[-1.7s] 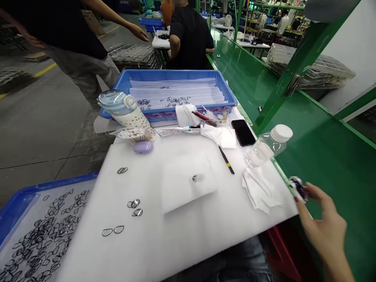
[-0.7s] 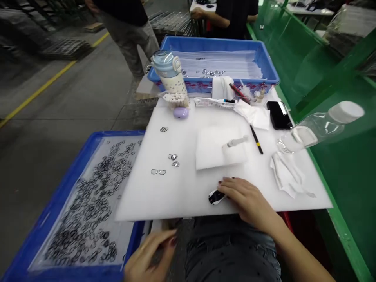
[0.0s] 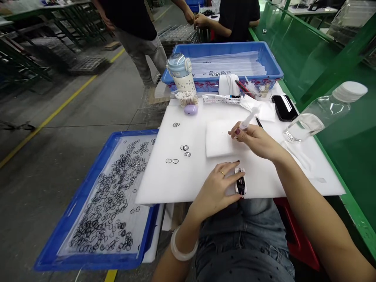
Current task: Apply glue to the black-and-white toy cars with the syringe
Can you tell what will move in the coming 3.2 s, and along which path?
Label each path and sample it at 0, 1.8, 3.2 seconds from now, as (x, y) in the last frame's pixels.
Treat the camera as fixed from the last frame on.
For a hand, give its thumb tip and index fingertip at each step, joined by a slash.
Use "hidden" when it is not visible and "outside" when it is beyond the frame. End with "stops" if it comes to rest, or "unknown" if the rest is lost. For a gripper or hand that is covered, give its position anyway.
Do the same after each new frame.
black-and-white toy car: (240, 182) (245, 175) (245, 175)
clear plastic glue syringe: (247, 121) (274, 161) (275, 163)
left hand: (241, 196)/(247, 175) (248, 178)/(246, 171) (247, 178)/(246, 168)
right hand: (232, 129)/(231, 137) (296, 143)/(270, 173) (266, 159)/(273, 175)

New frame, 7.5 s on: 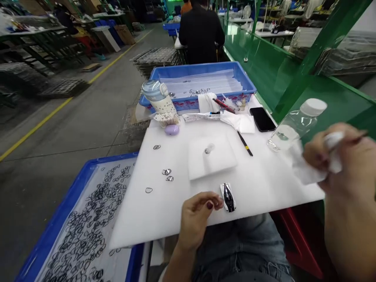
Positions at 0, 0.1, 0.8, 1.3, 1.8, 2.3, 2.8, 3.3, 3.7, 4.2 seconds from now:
white wiping cloth: (314, 163) (278, 184) (234, 196) (243, 199) (245, 197) (242, 199) (240, 197) (241, 198) (249, 200) (238, 205)
left hand: (213, 201)/(217, 197) (216, 196)/(221, 194) (215, 203)/(217, 199) (216, 204)/(218, 200) (227, 203)/(229, 198) (229, 204)/(228, 197) (223, 200)/(224, 195) (223, 202)/(224, 195) (227, 208)/(236, 193) (225, 204)/(230, 194)
right hand: (347, 128)/(336, 142) (264, 174)/(274, 175) (235, 200)/(231, 200) (249, 201)/(243, 199) (240, 196)/(237, 194) (235, 197)/(234, 194) (233, 196)/(234, 194) (233, 197)/(235, 196) (249, 201)/(245, 198) (235, 209)/(231, 206)

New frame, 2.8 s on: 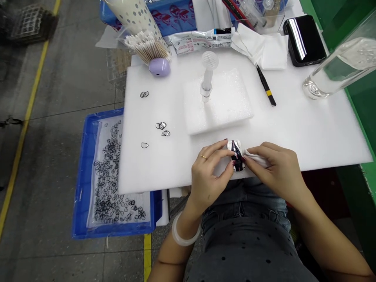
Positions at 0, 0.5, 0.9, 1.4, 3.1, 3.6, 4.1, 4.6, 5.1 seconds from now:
black-and-white toy car: (236, 155) (237, 155) (239, 159) (239, 162) outside hidden hidden hidden hidden
black-and-white toy car: hidden hidden hidden hidden outside (251, 150) (235, 156) (238, 165) (241, 156)
clear plastic glue syringe: (207, 78) (207, 78) (207, 78) (207, 78) (207, 78) (207, 78) (207, 78) (231, 79) (313, 131)
white wiping cloth: (254, 157) (255, 158) (266, 161) (250, 166) (307, 134) stops
left hand: (231, 160)/(234, 154) (232, 161)/(234, 154) (237, 168)/(251, 153) (234, 164)/(242, 153) (230, 163)/(240, 154) (237, 172)/(234, 139) (231, 172)/(235, 152) (240, 179)/(243, 155) (245, 163)/(239, 145)
right hand: (245, 156)/(246, 154) (245, 157)/(247, 156) (266, 162)/(263, 159) (246, 170)/(242, 166) outside (265, 153)/(250, 140) (223, 118)/(225, 102) (215, 82)/(212, 97) unknown

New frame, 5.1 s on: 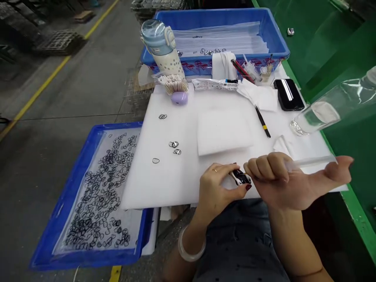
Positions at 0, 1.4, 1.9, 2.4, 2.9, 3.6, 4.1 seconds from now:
clear plastic glue syringe: (295, 164) (293, 151) (272, 126) (295, 171) (287, 169) (288, 170) (313, 138)
right hand: (358, 152)/(286, 179) (294, 133)/(270, 161) (251, 133)/(240, 145) (332, 142)/(289, 185) (297, 161)/(279, 182) (332, 149)/(282, 182) (315, 110)/(288, 146)

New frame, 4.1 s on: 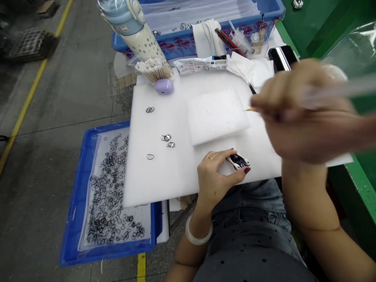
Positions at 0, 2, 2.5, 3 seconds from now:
clear plastic glue syringe: (314, 96) hidden hidden (294, 95)
left hand: (245, 167)/(238, 155) (247, 165)/(215, 127) stops

